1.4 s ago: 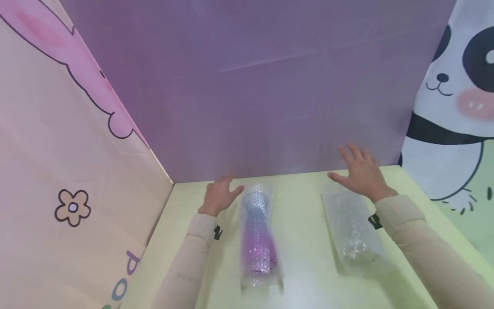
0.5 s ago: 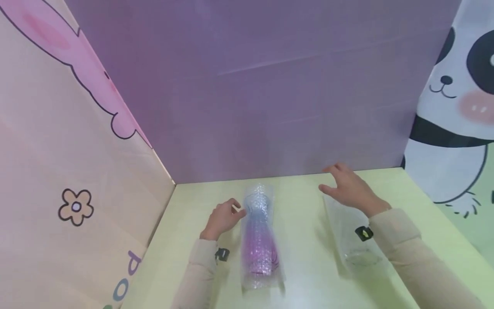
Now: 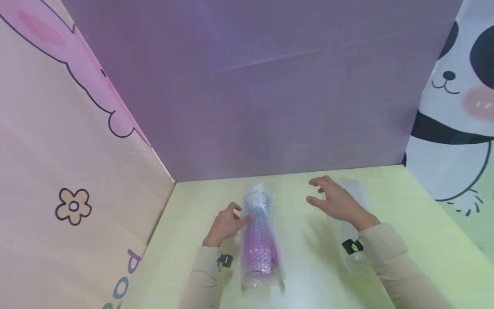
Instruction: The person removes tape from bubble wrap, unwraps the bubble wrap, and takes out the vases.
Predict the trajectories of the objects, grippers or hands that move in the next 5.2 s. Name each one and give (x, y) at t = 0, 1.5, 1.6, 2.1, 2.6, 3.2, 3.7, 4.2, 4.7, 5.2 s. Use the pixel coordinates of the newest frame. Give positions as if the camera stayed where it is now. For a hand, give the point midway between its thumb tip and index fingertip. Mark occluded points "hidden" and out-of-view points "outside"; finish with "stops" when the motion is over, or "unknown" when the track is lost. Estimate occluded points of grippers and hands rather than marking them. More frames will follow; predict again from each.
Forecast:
blue and purple glass vase: (259, 235) (259, 234) (259, 234) (260, 232) (262, 226) stops
bubble wrap sheet: (261, 237) (260, 235) (261, 235) (261, 233) (263, 227) stops
left hand: (248, 213) (250, 210) (251, 210) (252, 208) (254, 202) (251, 202) (258, 209) stops
right hand: (309, 191) (274, 227) (274, 227) (273, 225) (273, 218) (272, 217) (270, 217) (272, 217) stops

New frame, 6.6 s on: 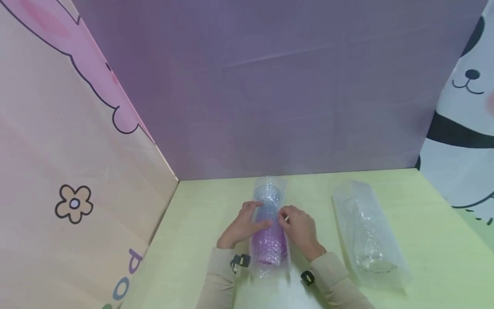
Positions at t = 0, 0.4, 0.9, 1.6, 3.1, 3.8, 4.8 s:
right hand: (281, 215) (283, 215) (287, 216) (297, 209) (287, 210) (291, 214) (291, 225)

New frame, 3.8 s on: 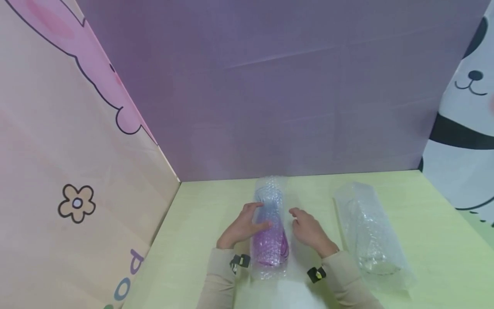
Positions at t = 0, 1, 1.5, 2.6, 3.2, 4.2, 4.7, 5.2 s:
left hand: (268, 212) (268, 212) (273, 215) (276, 227) (280, 233) (271, 224) (263, 218) (257, 215)
right hand: (293, 215) (293, 227) stops

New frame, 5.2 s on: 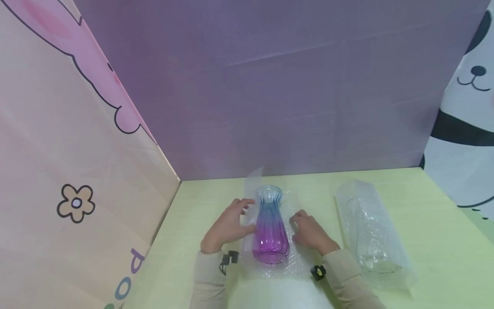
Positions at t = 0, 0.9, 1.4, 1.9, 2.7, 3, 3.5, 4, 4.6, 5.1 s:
bubble wrap sheet: (271, 228) (270, 229) (269, 229) (268, 229) (267, 230) (266, 230) (264, 231) (261, 231) stops
left hand: (257, 214) (251, 213) (250, 214) (248, 217) (244, 218) (242, 218) (236, 218) (231, 219) (225, 220) (223, 222)

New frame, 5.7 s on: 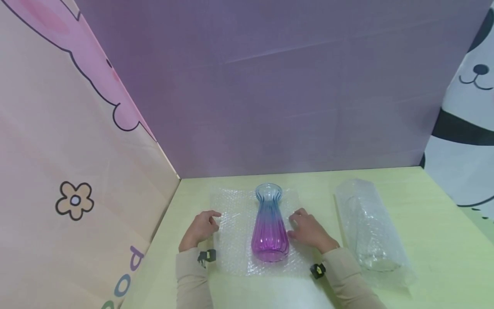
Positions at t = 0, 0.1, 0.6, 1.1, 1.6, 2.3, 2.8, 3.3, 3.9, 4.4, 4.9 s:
left hand: (220, 221) (220, 222) (218, 224) (218, 225) (222, 227) (230, 225) (229, 215) (232, 215) (234, 214) stops

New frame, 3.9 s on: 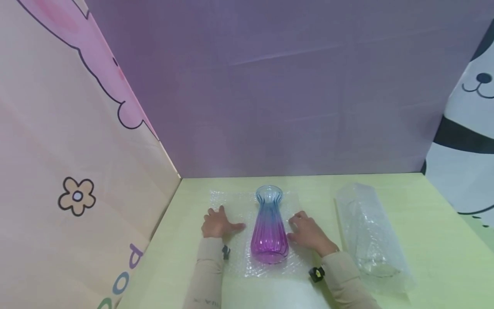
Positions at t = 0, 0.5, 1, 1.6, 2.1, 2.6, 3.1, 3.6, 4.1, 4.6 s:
left hand: (234, 215) (236, 216) (237, 217) (246, 214) (259, 204) (265, 208) (267, 211) (267, 216) stops

